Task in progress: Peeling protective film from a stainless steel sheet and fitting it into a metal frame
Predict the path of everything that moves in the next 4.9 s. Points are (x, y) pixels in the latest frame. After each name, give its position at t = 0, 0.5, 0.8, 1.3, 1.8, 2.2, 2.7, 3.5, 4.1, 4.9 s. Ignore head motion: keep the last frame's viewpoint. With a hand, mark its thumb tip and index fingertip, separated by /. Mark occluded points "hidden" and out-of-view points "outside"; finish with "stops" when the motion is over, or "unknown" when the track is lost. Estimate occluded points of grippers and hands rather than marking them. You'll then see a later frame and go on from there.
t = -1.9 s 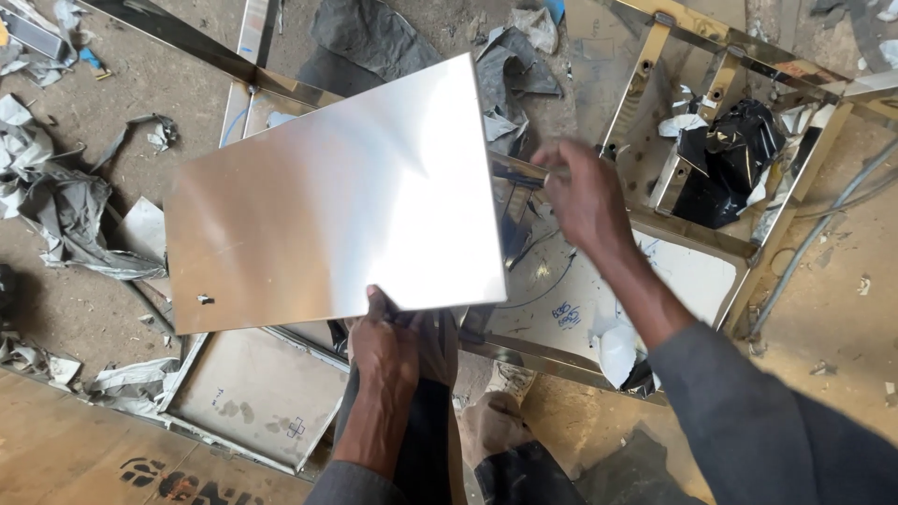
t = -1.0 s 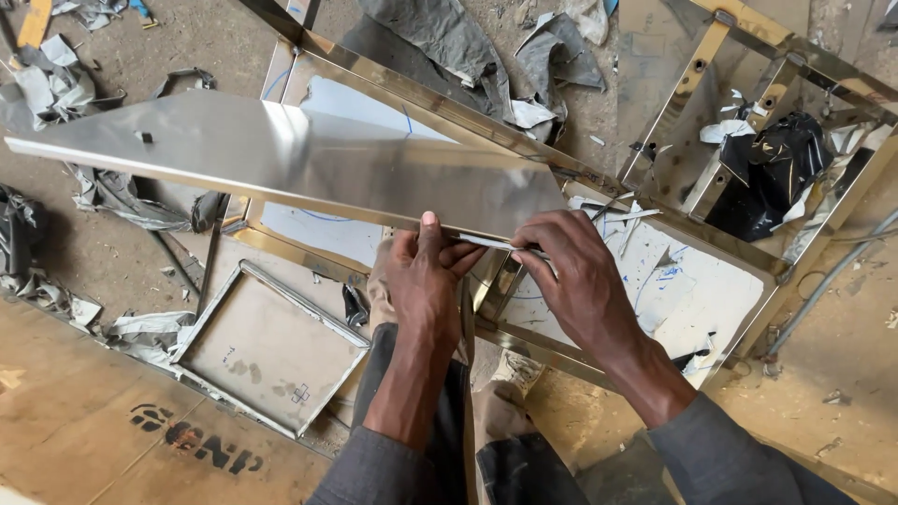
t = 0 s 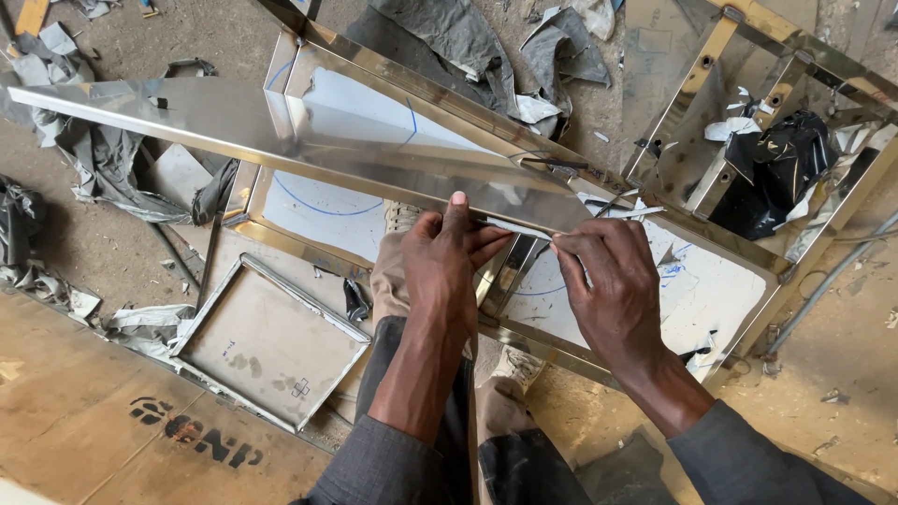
stainless steel sheet: (309, 149) (312, 150) (315, 139) (317, 141) (308, 148) (309, 151) (311, 155) (383, 190) (550, 235) (480, 63)
thin white protective film strip: (522, 230) (526, 226) (516, 226) (519, 221) (479, 294) hidden hidden hidden hidden hidden
left hand: (458, 199)/(470, 209) (457, 196)/(462, 222) (449, 197)/(458, 220) (455, 191)/(463, 217) (454, 195)/(462, 217) (453, 195)/(461, 220) (453, 195)/(459, 221) (404, 224)/(397, 232) (533, 273)/(520, 267) (488, 164)/(463, 166)
right hand: (557, 250)/(557, 243) (566, 238)/(567, 235) (559, 244)/(563, 250) (560, 263)/(565, 240) (484, 347)/(482, 342) (596, 268)/(593, 246) (615, 252)/(613, 244) (649, 366)/(637, 361) (794, 333)/(787, 330) (665, 210)/(657, 200)

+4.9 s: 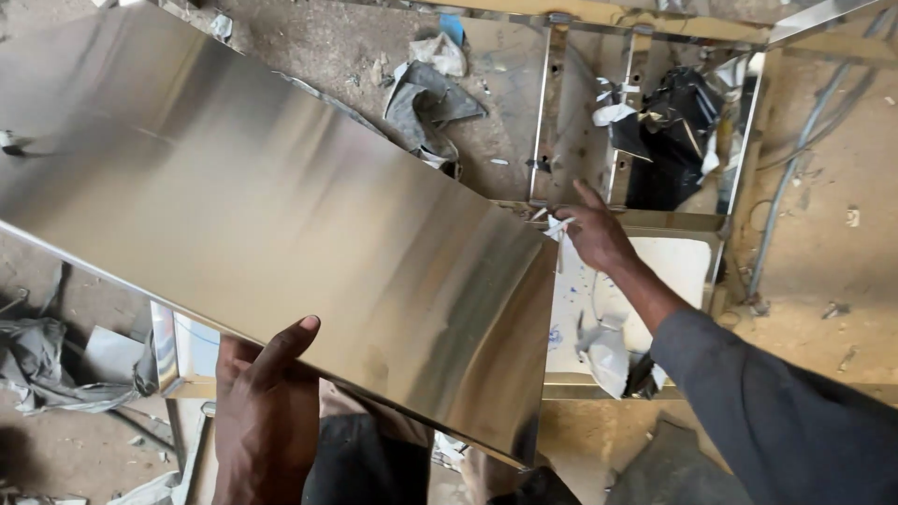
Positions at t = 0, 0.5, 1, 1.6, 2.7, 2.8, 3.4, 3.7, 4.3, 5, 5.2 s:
stainless steel sheet: (260, 231) (236, 189) (274, 109) (337, 128) (362, 98) (373, 101) (382, 100) (387, 96) (377, 100) (363, 128) (309, 100)
left hand: (309, 324)/(289, 333) (259, 262)/(238, 251) (302, 193)/(289, 180) (333, 200)/(341, 201) (342, 179)/(361, 184) (343, 180)/(364, 184) (350, 175)/(340, 203) (349, 172)/(365, 176) (314, 161)/(333, 165) (324, 176)/(300, 205) (308, 169)/(280, 199)
right hand: (568, 226)/(556, 219) (617, 210)/(628, 192) (512, 193)/(501, 204) (528, 166)/(522, 184) unknown

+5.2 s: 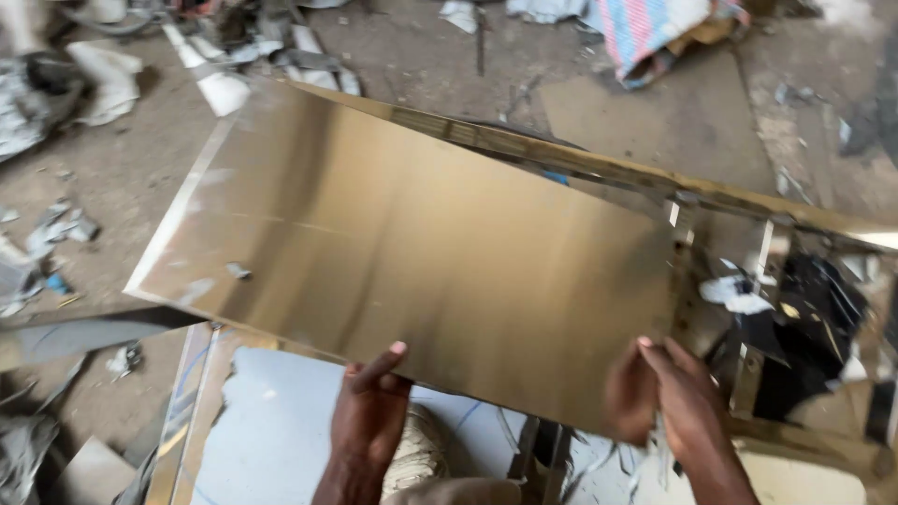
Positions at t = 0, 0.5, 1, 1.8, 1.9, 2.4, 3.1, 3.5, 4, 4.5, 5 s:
stainless steel sheet: (414, 260) (395, 218) (411, 228) (427, 232) (430, 230) (430, 251) (428, 241) (434, 238) (442, 235) (427, 243) (426, 244)
left hand: (399, 344)/(358, 374) (411, 345)/(400, 342) (425, 348)/(415, 339) (425, 349)/(413, 346) (425, 349)/(414, 344) (419, 359)/(406, 357) (424, 351)/(411, 340) (423, 350)/(410, 341) (425, 350)/(411, 343) (435, 327)/(414, 329) (426, 323)/(413, 322)
right hand: (643, 340)/(646, 330) (691, 347)/(687, 338) (698, 318)/(689, 313) (651, 248)/(699, 207) (642, 213)/(696, 169) (607, 262)/(629, 230) (587, 342)/(602, 309) (587, 344)/(606, 309) (593, 342)/(606, 309) (702, 409)/(707, 396) (666, 397)/(671, 388)

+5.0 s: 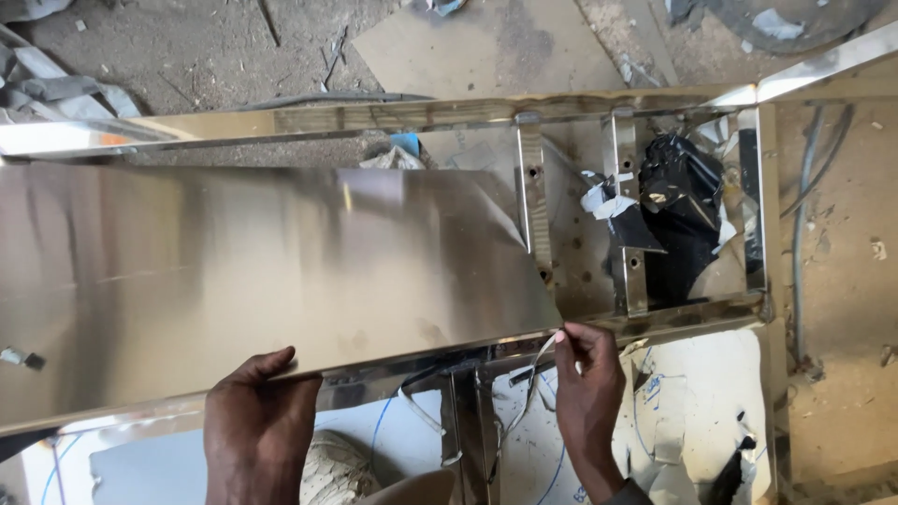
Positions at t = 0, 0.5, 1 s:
stainless steel sheet: (246, 281) (279, 280) (309, 294)
left hand: (279, 365)/(261, 371) (301, 369)/(284, 357) (282, 364)/(279, 348)
right hand: (550, 345)/(554, 333) (562, 339)/(564, 329) (558, 344)/(573, 335)

